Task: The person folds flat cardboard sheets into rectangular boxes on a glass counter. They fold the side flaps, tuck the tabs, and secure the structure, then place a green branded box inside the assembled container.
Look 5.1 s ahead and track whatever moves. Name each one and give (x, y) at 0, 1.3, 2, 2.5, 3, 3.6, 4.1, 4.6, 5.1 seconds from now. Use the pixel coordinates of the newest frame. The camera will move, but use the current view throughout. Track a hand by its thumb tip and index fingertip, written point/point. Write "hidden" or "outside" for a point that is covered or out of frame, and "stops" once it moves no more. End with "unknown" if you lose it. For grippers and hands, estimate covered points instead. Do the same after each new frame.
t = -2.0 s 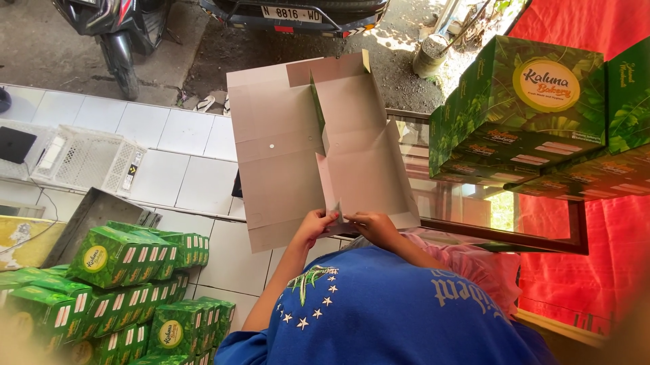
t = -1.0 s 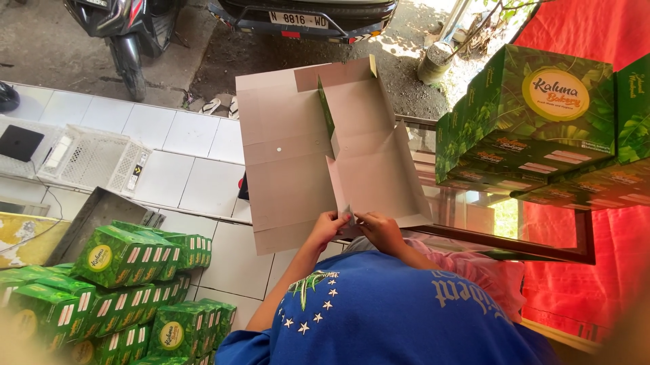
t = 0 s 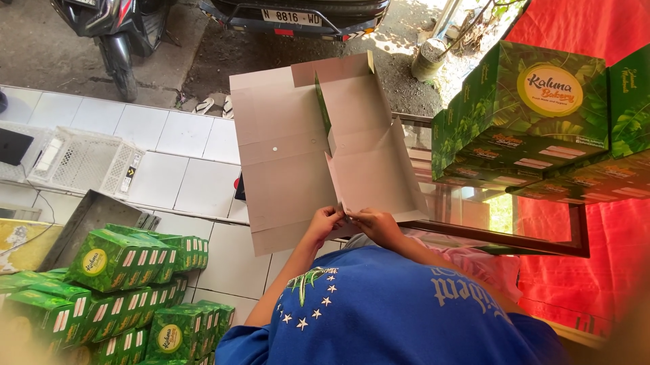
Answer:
green printed cardboard bakery box: (364, 147) (357, 150) (361, 151) (364, 150) (355, 150) (348, 148) stops
left hand: (343, 210)/(344, 217) (344, 214)/(333, 221) (336, 221)/(332, 220) (327, 206)/(323, 201) (321, 214)/(306, 202) (374, 246)/(372, 228) (370, 228)/(369, 217) (370, 223)/(376, 206) (370, 224)/(378, 208)
right hand: (356, 223)/(347, 214) (340, 221)/(341, 224) (344, 222)/(343, 217) (400, 198)/(405, 187) (389, 210)/(393, 204) (381, 209)/(380, 208) (382, 216)/(380, 218) (382, 215)/(378, 213) (379, 212)/(374, 214)

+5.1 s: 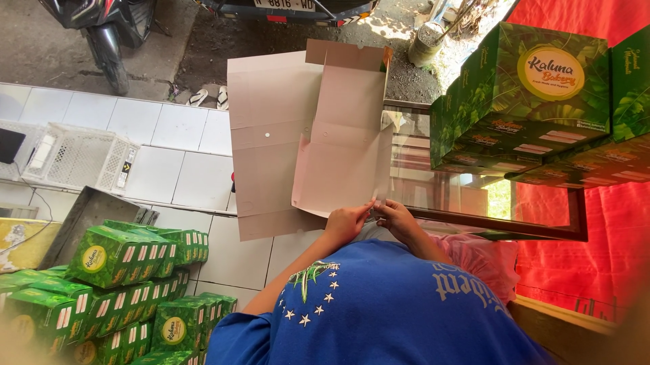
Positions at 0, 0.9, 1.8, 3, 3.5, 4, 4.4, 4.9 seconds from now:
green printed cardboard bakery box: (347, 135) (347, 132) (346, 132) (345, 138) (349, 144) (352, 150) (352, 152) (348, 198)
left hand: (368, 215)/(376, 199) (374, 193)/(373, 192) (372, 200)/(379, 199) (393, 157)/(380, 145) (380, 124)/(374, 112) (383, 152)/(381, 145) (391, 174)/(390, 171) (382, 180)/(378, 180)
right hand: (377, 203)/(373, 205) (384, 193)/(380, 196) (381, 194)/(381, 194) (377, 212)/(385, 206) (395, 211)/(398, 201) (403, 182)/(402, 173) (396, 172)/(393, 175) (395, 174)/(389, 175)

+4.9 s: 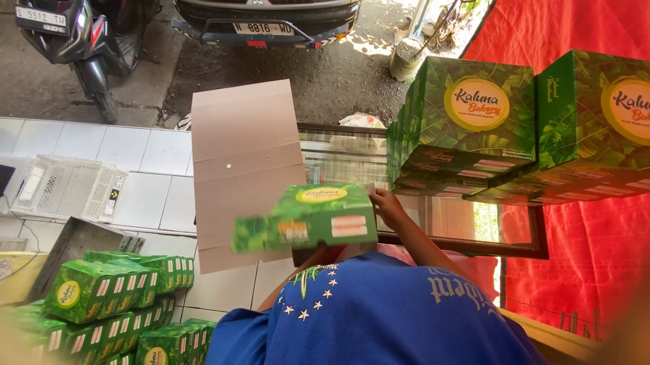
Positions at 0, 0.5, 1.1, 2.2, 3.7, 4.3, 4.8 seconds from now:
green printed cardboard bakery box: (323, 218) (326, 217) (317, 223) (323, 215) (321, 216) (324, 210) (320, 202)
left hand: (355, 199)/(352, 199) (354, 207)/(353, 205) (299, 239)/(304, 235) (346, 223)/(353, 220) (322, 235)/(324, 224) (344, 225)/(345, 217) (350, 228)/(349, 219)
right hand: (369, 192)/(363, 193) (369, 190)/(365, 190) (359, 191)/(356, 193) (363, 189)/(362, 188) (362, 197)/(361, 188) (356, 213)/(360, 183) (381, 187)/(379, 172)

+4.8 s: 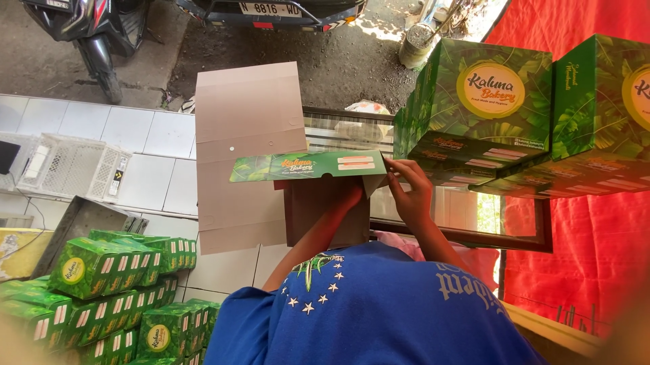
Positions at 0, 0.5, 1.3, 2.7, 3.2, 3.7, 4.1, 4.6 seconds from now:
left hand: (354, 216)/(354, 207) (363, 216)/(361, 206) (380, 202)/(369, 180) (361, 196)/(357, 188) (363, 193)/(360, 187) (367, 192)/(362, 191) (368, 193)/(363, 190) (360, 192)/(357, 186)
right hand: (388, 174)/(388, 158) (381, 179)/(385, 164) (376, 183)/(377, 174) (378, 183)/(376, 181) (378, 186)/(380, 182) (378, 186)/(380, 180) (379, 186)/(382, 180) (380, 189)/(388, 184)

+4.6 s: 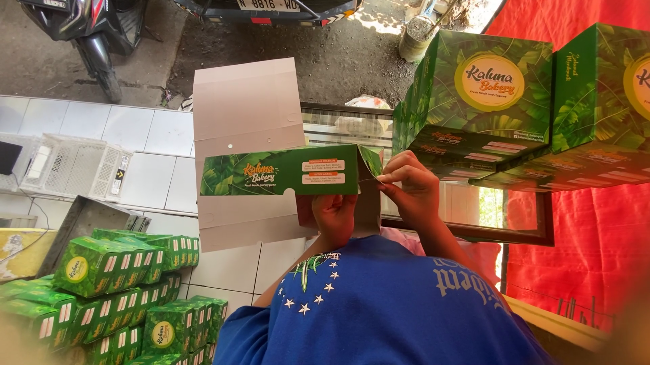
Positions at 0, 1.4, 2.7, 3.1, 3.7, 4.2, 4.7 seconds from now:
green printed cardboard bakery box: (321, 182) (320, 186) (325, 164) (348, 161) (323, 190) (306, 158) (349, 164)
left hand: (356, 189)/(352, 184) (362, 193)/(356, 182) (368, 201)/(372, 179) (303, 164)/(272, 151) (257, 168)/(248, 136) (272, 173)/(262, 159) (348, 199)/(310, 174)
right hand: (375, 187)/(382, 181) (368, 194)/(374, 186) (367, 198)/(378, 190) (396, 193)/(419, 188) (408, 214)/(423, 199) (373, 195)/(363, 180) (346, 215)/(341, 226)

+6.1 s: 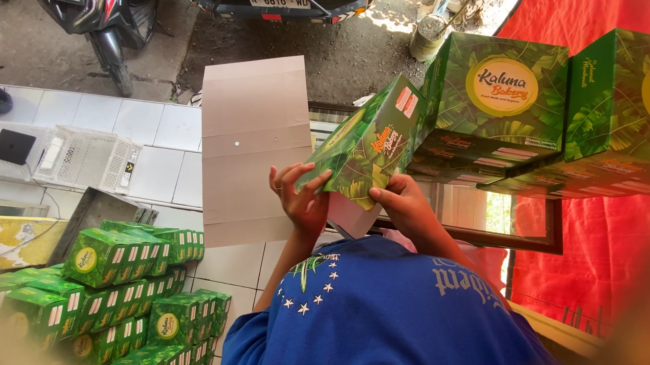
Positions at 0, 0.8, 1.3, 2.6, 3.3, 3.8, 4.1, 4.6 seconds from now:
green printed cardboard bakery box: (366, 157) (357, 159) (379, 149) (372, 152) (372, 155) (373, 148) stops
left hand: (330, 179)/(328, 172) (313, 171)/(314, 171) (341, 181)/(339, 172) (338, 175)/(336, 165) (333, 187)/(333, 177) (343, 185)/(344, 173) (349, 184)/(349, 174) (353, 179)/(351, 169)
right hand: (374, 190)/(362, 184) (378, 183)/(378, 181) (384, 172)/(393, 166) (362, 180)/(364, 169) (368, 190)/(369, 180) (367, 184)/(370, 179) (369, 183)/(371, 173) (363, 183)/(364, 165)

